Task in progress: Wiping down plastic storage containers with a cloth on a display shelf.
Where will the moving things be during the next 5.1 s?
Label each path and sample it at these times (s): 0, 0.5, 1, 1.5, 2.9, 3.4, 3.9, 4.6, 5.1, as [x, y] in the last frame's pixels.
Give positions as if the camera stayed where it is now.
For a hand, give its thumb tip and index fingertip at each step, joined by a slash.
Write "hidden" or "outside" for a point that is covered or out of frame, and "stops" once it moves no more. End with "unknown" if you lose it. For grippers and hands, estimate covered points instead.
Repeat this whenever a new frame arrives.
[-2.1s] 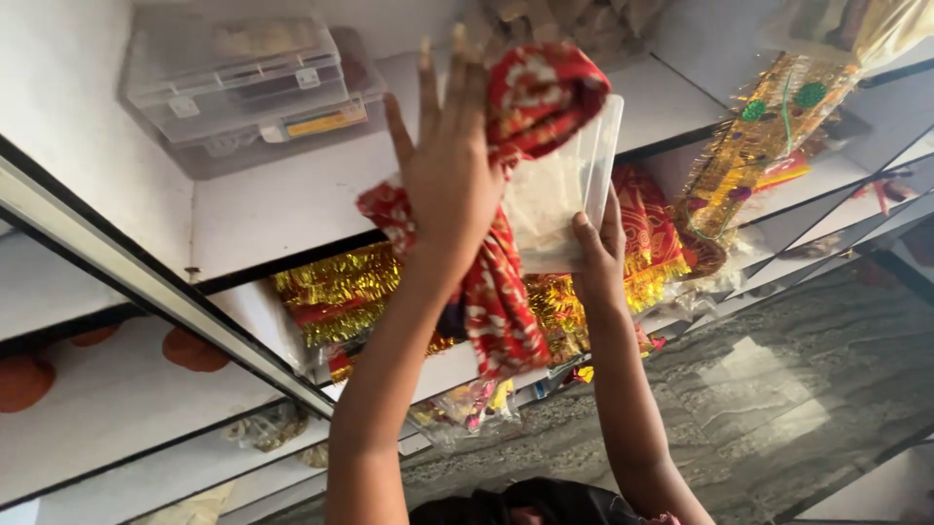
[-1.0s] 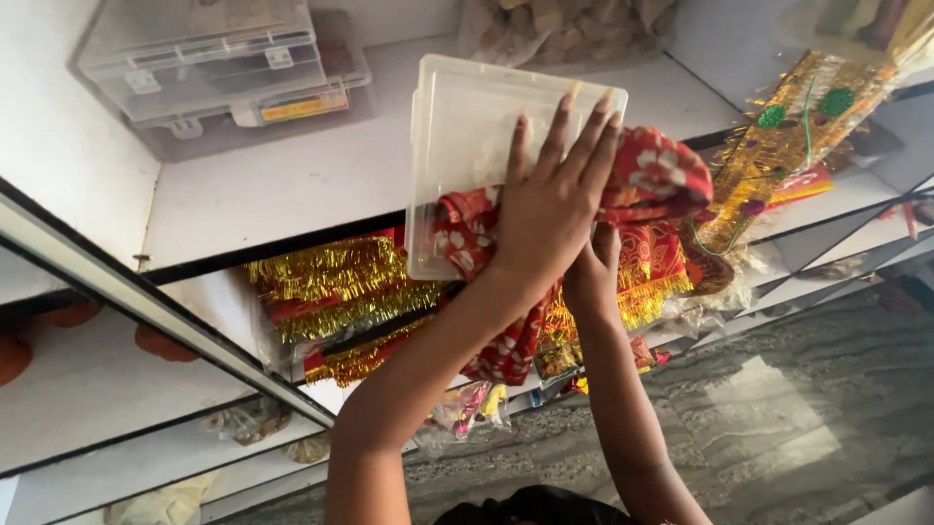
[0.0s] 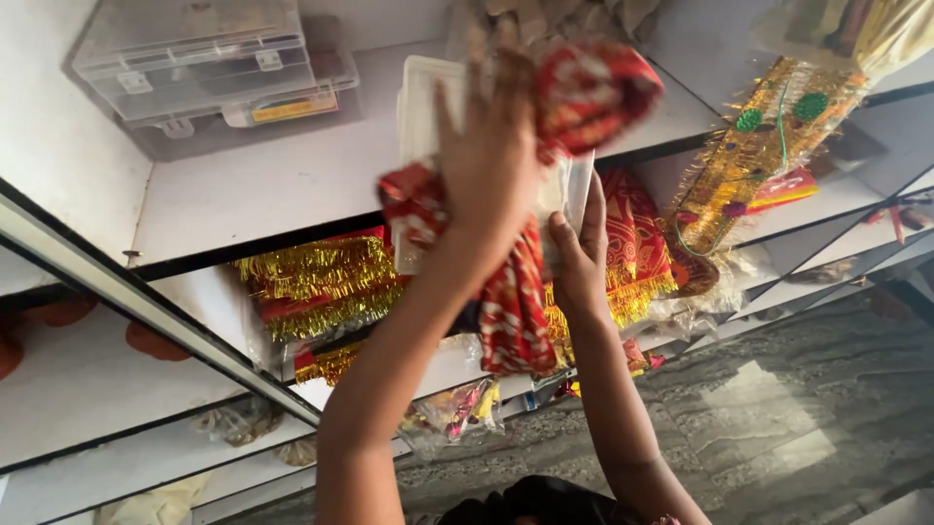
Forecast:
translucent plastic box: [496, 175] [491, 171] [502, 174] [505, 178] [502, 172] [513, 180] [516, 306] [495, 356] [481, 372]
red floral cloth: [518, 211] [536, 216] [489, 219] [464, 207] [429, 203] [442, 219] [470, 379] [484, 389] [479, 392]
left hand: [527, 144]/[518, 58] [547, 177]/[547, 92] [509, 149]/[492, 65] [473, 108]/[437, 31] [436, 128]/[424, 80] [468, 184]/[435, 108] [470, 344]/[424, 280] [497, 330]/[424, 291] [446, 394]/[385, 343]
right hand: [556, 217]/[587, 172] [556, 222]/[586, 184] [552, 218]/[581, 169] [551, 216]/[581, 168] [555, 218]/[587, 168] [556, 222]/[601, 171] [570, 329]/[578, 277] [525, 366]/[538, 343] [531, 370]/[523, 352]

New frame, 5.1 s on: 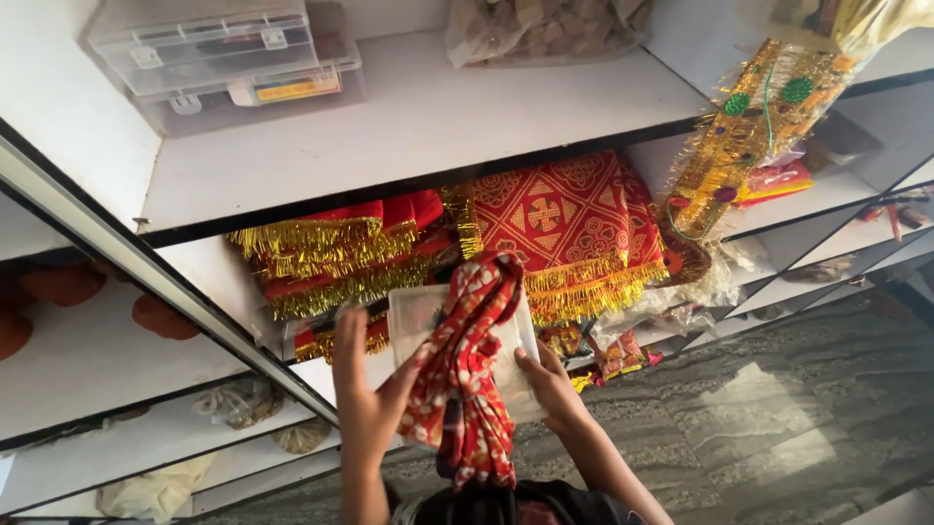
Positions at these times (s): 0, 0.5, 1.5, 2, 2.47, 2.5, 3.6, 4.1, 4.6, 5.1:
translucent plastic box: [470, 353] [449, 367] [507, 347] [498, 360] [495, 380] [497, 384] [423, 344] [487, 344] [482, 362] [469, 356]
red floral cloth: [467, 372] [463, 384] [562, 356] [566, 363] [577, 353] [584, 346] [535, 406] [546, 424] [569, 376] [560, 373]
left hand: [430, 366]/[371, 314] [412, 397]/[420, 365] [492, 410]/[472, 372] [466, 408]/[456, 375] [457, 416]/[461, 389] [460, 420]/[463, 394] [416, 416]/[399, 399] [409, 424]/[375, 349] [453, 389]/[412, 364] [457, 369]/[442, 374]
right hand: [518, 350]/[513, 335] [529, 360]/[540, 319] [541, 365]/[580, 349] [571, 371]/[577, 357] [577, 362]/[571, 349] [585, 350]/[577, 331] [549, 358]/[548, 320] [541, 376]/[549, 324] [571, 340]/[585, 311] [552, 354]/[555, 312]

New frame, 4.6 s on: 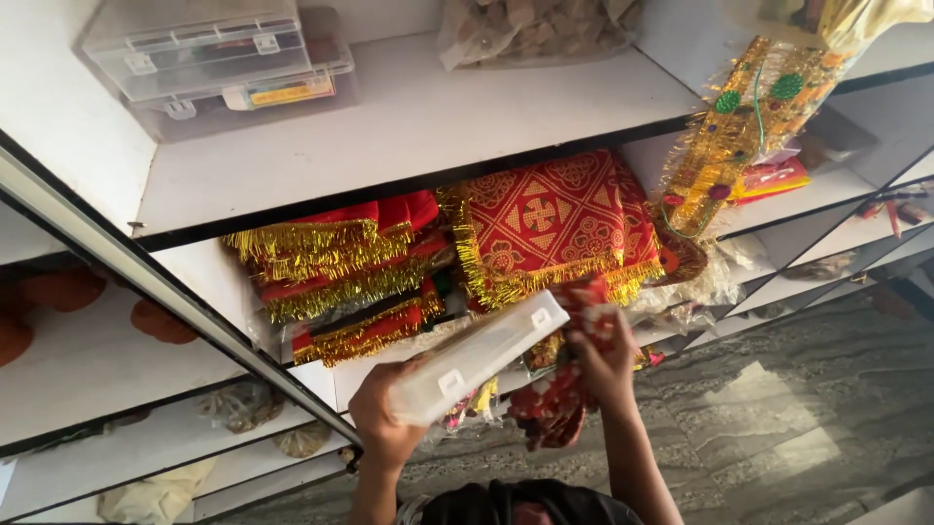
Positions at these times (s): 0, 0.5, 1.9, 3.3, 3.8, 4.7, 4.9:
translucent plastic box: [479, 359] [466, 354] [413, 126] [413, 112] stops
red floral cloth: [566, 372] [556, 369] [512, 291] [491, 238] [471, 202] [457, 200] [471, 200]
left hand: [450, 386]/[409, 361] [454, 366]/[440, 371] [379, 131]/[342, 117] [388, 109]/[297, 83] [392, 110]/[309, 86] [396, 110]/[314, 89] [396, 109]/[316, 94]
right hand: [567, 336]/[581, 307] [548, 350]/[550, 308] [526, 251]/[531, 225] [468, 184]/[476, 154] [455, 114]/[460, 70] [413, 79]/[413, 61] [446, 47]/[446, 23]

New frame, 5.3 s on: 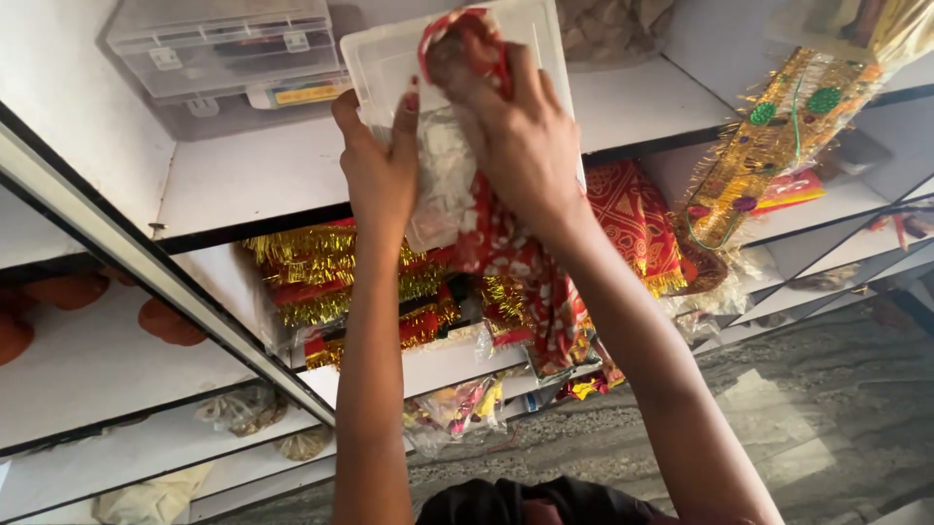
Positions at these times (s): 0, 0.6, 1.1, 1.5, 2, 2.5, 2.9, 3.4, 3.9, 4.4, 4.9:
red floral cloth: [511, 219] [520, 216] [499, 216] [509, 222] [494, 219] [469, 224] [466, 238] [573, 202] [578, 223] [463, 272] [484, 270]
left hand: [418, 106]/[354, 96] [376, 109]/[353, 93] [373, 109]/[360, 89] [370, 110]/[353, 90] [370, 109]/[358, 94] [370, 106]/[357, 92] [375, 100]/[358, 94] [375, 96]/[353, 82] [385, 102]/[361, 87] [376, 102]/[356, 95] [378, 97]/[362, 97]
right hand: [488, 80]/[459, 50] [507, 64]/[498, 24] [508, 76]/[491, 28] [501, 61]/[485, 27] [486, 79]/[461, 44] [455, 124]/[444, 92] [470, 167]/[444, 131] [572, 115]/[597, 73] [567, 128]/[576, 105] [458, 272]/[465, 268] [482, 226]/[500, 227]

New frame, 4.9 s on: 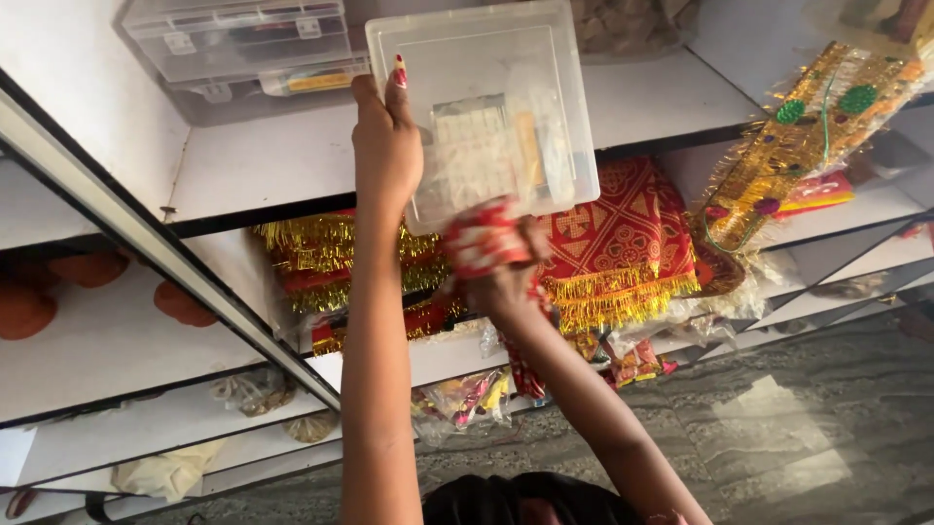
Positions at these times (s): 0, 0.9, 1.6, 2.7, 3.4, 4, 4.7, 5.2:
translucent plastic box: [485, 114] [482, 111] [461, 110] [477, 104] [470, 110] [481, 105] [475, 120] [484, 115]
red floral cloth: [493, 260] [515, 216] [511, 201] [493, 231] [533, 224] [476, 204] [520, 224] [506, 276]
left hand: [392, 80]/[377, 80] [396, 83]/[367, 71] [390, 86]/[372, 72] [388, 77]/[376, 61] [388, 84]/[377, 64] [391, 86]/[377, 75] stops
right hand: [494, 216]/[511, 216] [488, 175]/[503, 121] [500, 39]/[494, 12] [516, 167]/[514, 153] [536, 151]/[548, 110] [454, 104]/[461, 41] [540, 124]/[526, 97] [510, 208]/[501, 198]

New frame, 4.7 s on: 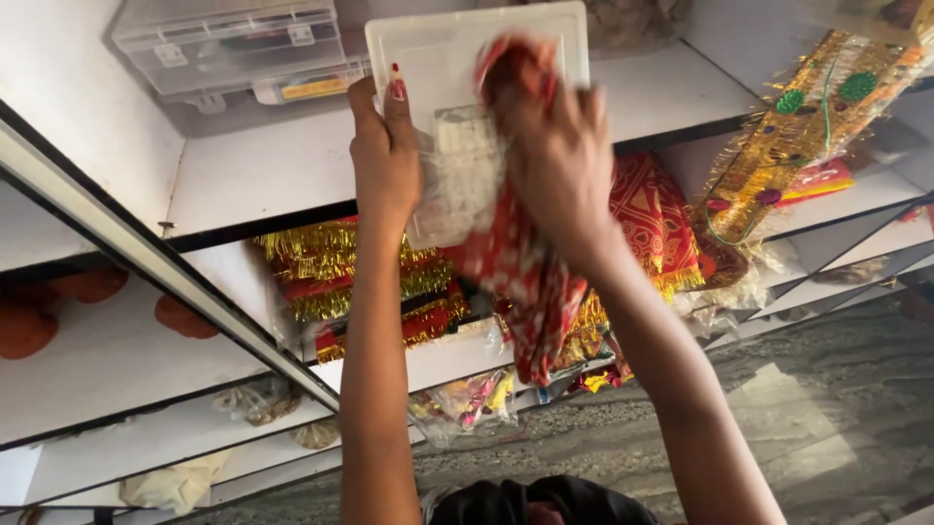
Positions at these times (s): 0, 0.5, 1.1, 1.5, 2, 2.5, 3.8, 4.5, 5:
translucent plastic box: [476, 122] [485, 117] [478, 116] [464, 120] [551, 197] [420, 206] [451, 109] [463, 114] [454, 111]
red floral cloth: [525, 226] [513, 280] [559, 272] [575, 279] [564, 376] [519, 318] [472, 182] [485, 203] [517, 205]
left hand: [393, 92]/[381, 78] [390, 91]/[376, 80] [388, 95]/[372, 82] [356, 116]/[335, 81] [388, 183]/[371, 125] [345, 190]/[333, 139] [400, 104]/[363, 41] [385, 81]/[373, 58] [381, 76]/[364, 65]
right hand: [543, 125]/[527, 97] [515, 210]/[505, 201] [556, 191]/[551, 160] [612, 202]/[613, 170] [589, 307]/[607, 283] [505, 296]/[531, 301] [467, 28]/outside [452, 116]/[455, 65] [504, 126]/[506, 101]

